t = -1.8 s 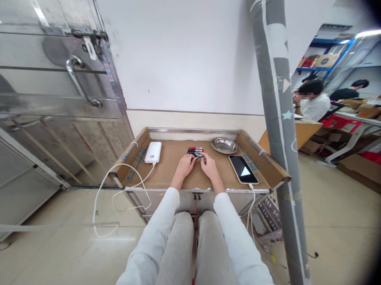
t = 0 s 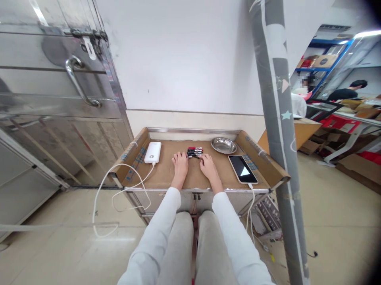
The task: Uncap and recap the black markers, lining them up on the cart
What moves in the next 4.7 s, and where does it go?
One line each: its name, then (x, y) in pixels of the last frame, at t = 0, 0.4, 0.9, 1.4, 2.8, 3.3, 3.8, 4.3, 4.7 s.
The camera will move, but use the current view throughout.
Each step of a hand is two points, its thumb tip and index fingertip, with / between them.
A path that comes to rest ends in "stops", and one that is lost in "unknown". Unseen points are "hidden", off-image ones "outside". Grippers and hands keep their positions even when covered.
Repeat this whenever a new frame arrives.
black-capped marker: (195, 157) (194, 157) (195, 157) (195, 157) (195, 156) (195, 157) (189, 158) (186, 158) (185, 158)

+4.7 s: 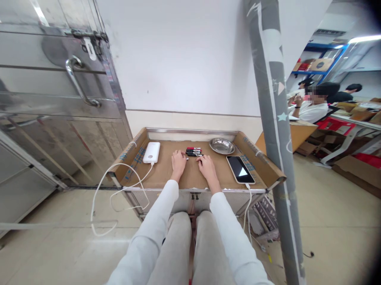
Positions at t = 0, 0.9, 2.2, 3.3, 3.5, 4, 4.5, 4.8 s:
left hand: (182, 156)/(184, 155) (180, 156)/(182, 154) (195, 157)/(197, 157) (194, 159)/(197, 154) (196, 161)/(198, 158) (197, 157)/(196, 156) stops
right hand: (201, 161)/(197, 162) (202, 161)/(197, 159) (202, 158)/(198, 157) (203, 156)/(200, 155) stops

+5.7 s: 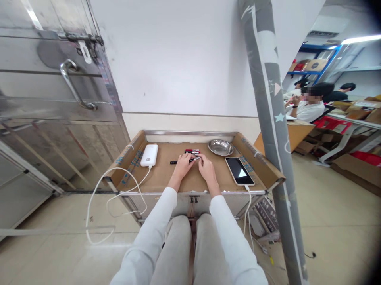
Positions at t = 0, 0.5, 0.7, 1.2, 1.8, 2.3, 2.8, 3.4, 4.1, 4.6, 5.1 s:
black-capped marker: (194, 159) (187, 157) (183, 160) (182, 161) (177, 160) stops
left hand: (194, 160)/(194, 159) (186, 161)/(185, 159) (182, 164)/(181, 162) (183, 164)/(183, 161) (183, 164)/(184, 159) (184, 161)/(183, 157) (191, 160)/(193, 157) (193, 160)/(195, 160) (192, 161)/(196, 159) (193, 161)/(196, 158) (195, 162)/(197, 154)

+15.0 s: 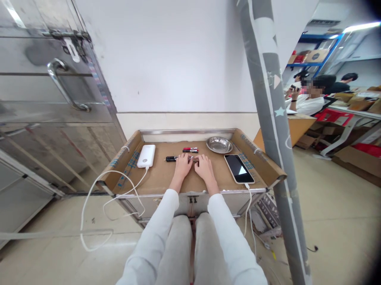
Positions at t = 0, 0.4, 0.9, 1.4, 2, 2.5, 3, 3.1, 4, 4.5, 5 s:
black-capped marker: (193, 159) (194, 158) (194, 159) (195, 159) (195, 158) (192, 157) (194, 156) (192, 156) (173, 162) stops
left hand: (191, 159)/(191, 158) (190, 160)/(191, 158) (189, 161)/(191, 156) (193, 161)/(192, 160) (194, 160)/(193, 159) (190, 160)/(188, 158) (192, 159)/(193, 157) (191, 159)/(193, 156) (180, 162)/(180, 159) (187, 156)/(187, 155) (189, 157)/(190, 157)

